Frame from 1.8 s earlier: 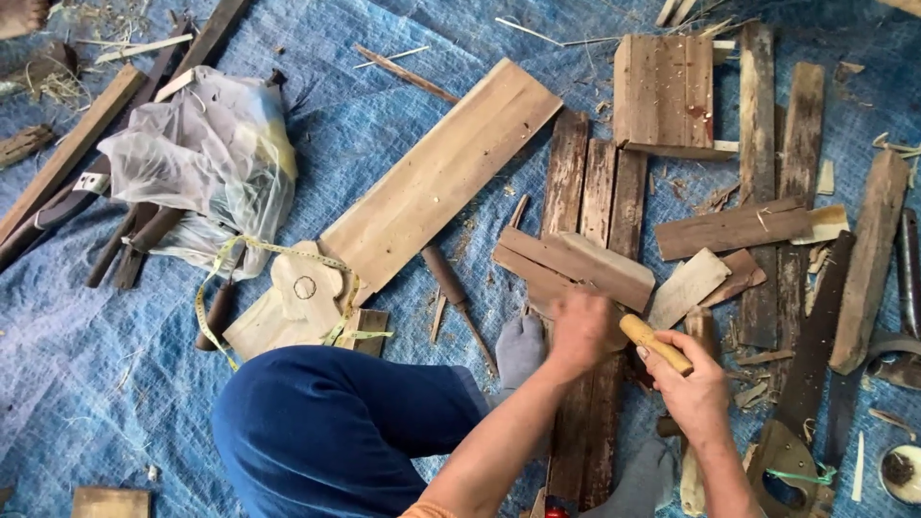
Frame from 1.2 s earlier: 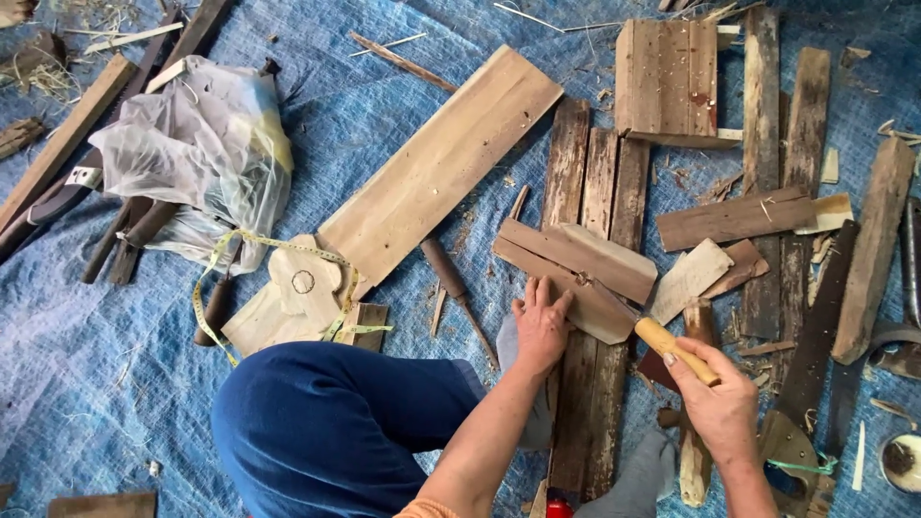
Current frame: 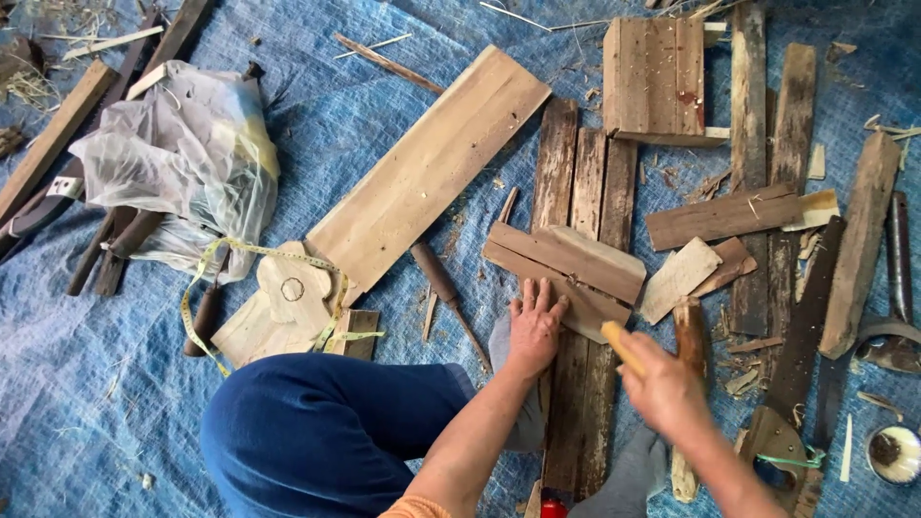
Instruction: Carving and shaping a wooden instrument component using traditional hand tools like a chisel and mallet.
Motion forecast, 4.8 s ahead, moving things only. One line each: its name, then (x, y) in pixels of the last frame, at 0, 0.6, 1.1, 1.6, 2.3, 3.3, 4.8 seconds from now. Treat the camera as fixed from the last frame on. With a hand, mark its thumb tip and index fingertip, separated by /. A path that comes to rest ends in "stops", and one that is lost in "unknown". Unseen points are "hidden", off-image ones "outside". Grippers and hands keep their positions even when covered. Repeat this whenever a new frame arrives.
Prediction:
wooden-handled chisel: (613, 335) (589, 350) (634, 353) (631, 358) (669, 318) (633, 303) hidden
shaped brown wooden panel with small carved hole: (566, 279) (561, 280) (563, 275) (561, 278) (557, 283) (552, 295) (561, 276)
left hand: (556, 320)/(562, 300) (558, 323)/(566, 304) (564, 282)/(566, 275) (564, 275)/(560, 269) (434, 203)/(429, 187) (491, 308)/(497, 264) (522, 298)/(513, 258)
right hand: (629, 369)/(618, 330) (589, 389)/(608, 363) (644, 393)/(658, 371) (638, 402)/(652, 378) (653, 361)/(675, 359) (618, 300)/(643, 301) (581, 291)/(609, 273)

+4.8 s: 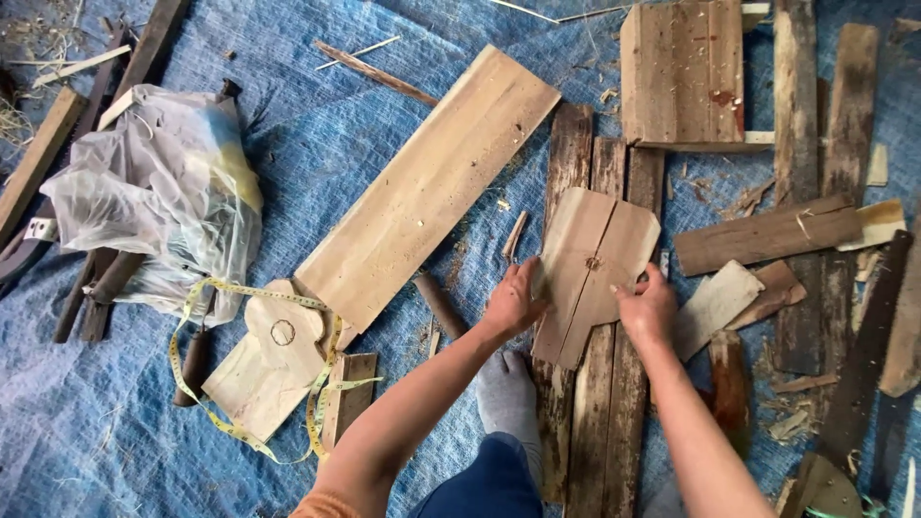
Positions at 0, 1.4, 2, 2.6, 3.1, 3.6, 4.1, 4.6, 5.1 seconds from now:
wooden-handled chisel: hidden (657, 362) (651, 366) (648, 356) (661, 356) (655, 357) (653, 350) (656, 333) (657, 314)
shaped brown wooden panel with small carved hole: (590, 273) (588, 290) stops
left hand: (546, 307)/(535, 261) (569, 350)/(599, 319) (585, 360)/(598, 328) (579, 352)/(598, 327) stops
right hand: (613, 290)/(646, 269) (650, 371)/(652, 336) (643, 355)/(632, 337) (648, 384)/(655, 327) (651, 367)/(650, 334) (650, 366)/(646, 334) (659, 369)/(656, 329) (689, 350)/(650, 320) (697, 327)/(645, 308)

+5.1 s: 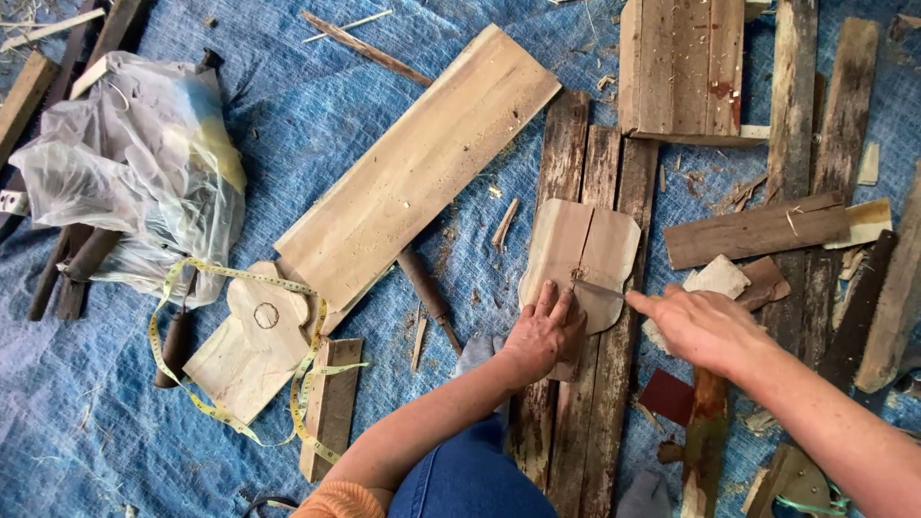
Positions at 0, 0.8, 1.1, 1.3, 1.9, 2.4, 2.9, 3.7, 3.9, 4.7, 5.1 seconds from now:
wooden-handled chisel: (643, 304) (595, 357) (622, 353) (635, 339) (641, 295) (635, 315) (598, 347) (638, 324) (638, 325) (635, 317) (601, 346)
right hand: (682, 317)/(631, 297) (586, 375)/(601, 330) (615, 370)/(618, 324) (635, 359)/(625, 317) (659, 304)/(634, 295) (649, 327)/(622, 305) (584, 355)/(599, 328) (643, 336)/(636, 315) (641, 334)/(633, 312) (641, 330)/(622, 309) (588, 364)/(594, 326)

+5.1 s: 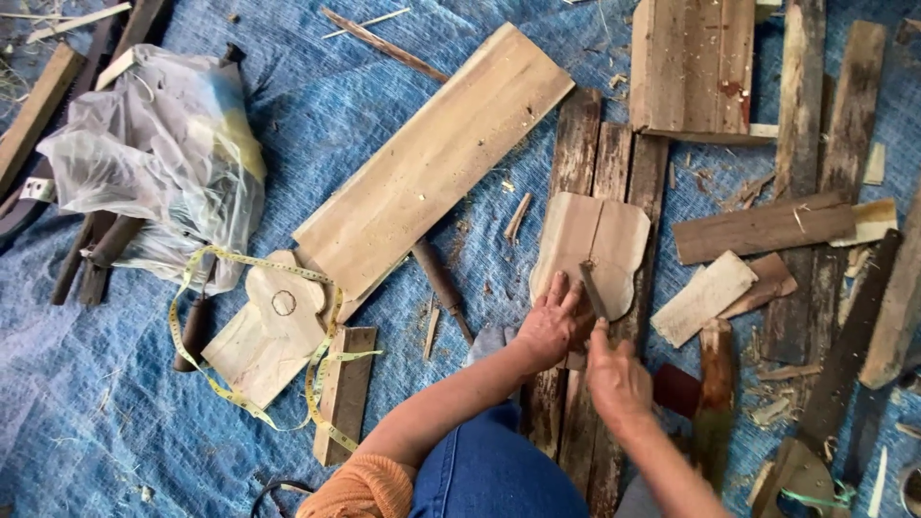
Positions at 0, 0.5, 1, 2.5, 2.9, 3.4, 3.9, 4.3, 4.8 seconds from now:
wooden-handled chisel: (609, 338) (627, 331) (643, 313) (611, 331) (644, 329) (646, 313) (666, 337) (662, 339) (653, 332)
left hand: (576, 342)/(588, 311) (570, 334)/(594, 306) (569, 332)/(594, 304) (571, 332)/(594, 303) (574, 336)/(592, 301) (568, 320)/(547, 251) (560, 319)/(595, 289) stops
right hand: (596, 357)/(602, 319) (621, 341)/(618, 315) (643, 336)/(637, 307) (600, 345)/(607, 314) (645, 339)/(646, 317) (643, 319)/(651, 303) (653, 351)/(666, 325) (652, 343)/(667, 357) (641, 332)/(663, 347)

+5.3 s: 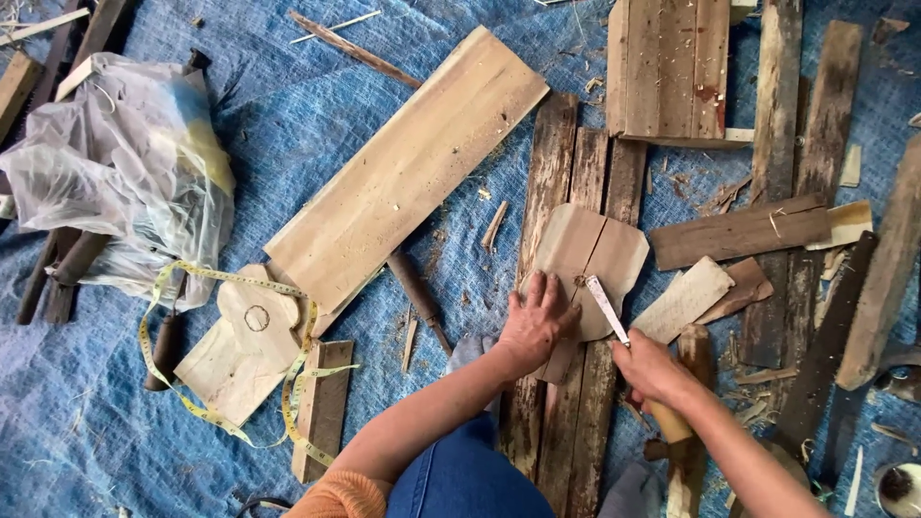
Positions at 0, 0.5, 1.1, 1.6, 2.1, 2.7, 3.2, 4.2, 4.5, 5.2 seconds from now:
left hand: (544, 333)/(580, 305) (551, 332)/(581, 306) (548, 331)/(580, 304) (555, 315)/(574, 299) (582, 275)/(581, 276) (583, 275)/(580, 276) (586, 275)/(581, 275) (569, 281)/(570, 278) (519, 215)/(531, 229) (556, 346)/(584, 306)
right hand: (612, 346)/(622, 362) (627, 346)/(639, 361) (617, 348)/(625, 361) (628, 344)/(635, 360) (628, 334)/(637, 349) (624, 340)/(633, 353) (623, 341)/(634, 356) (619, 342)/(628, 355) (621, 345)/(628, 362) (629, 357)/(629, 325)

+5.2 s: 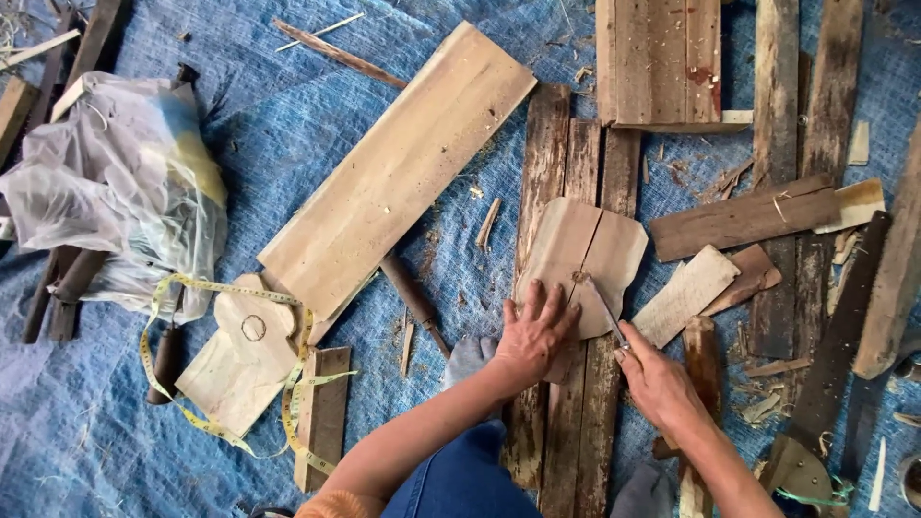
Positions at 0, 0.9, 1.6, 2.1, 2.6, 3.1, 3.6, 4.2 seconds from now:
wooden-handled chisel: (627, 350) (615, 338) (630, 326) (630, 320) (621, 321) (619, 325) (584, 347) (618, 349)
left hand: (552, 346)/(579, 304) (569, 344)/(577, 304) (547, 344)/(580, 306) (563, 342)/(580, 303) (572, 337)/(578, 294) (626, 388)/(631, 364) (597, 381)/(592, 360) (557, 341)/(560, 327)
right hand: (624, 355)/(625, 322) (631, 354)/(601, 308) (618, 347)/(611, 313) (625, 339)/(613, 307) (616, 339)/(613, 307) (598, 318)/(596, 331) (596, 350)/(608, 350) (619, 379)/(630, 334)

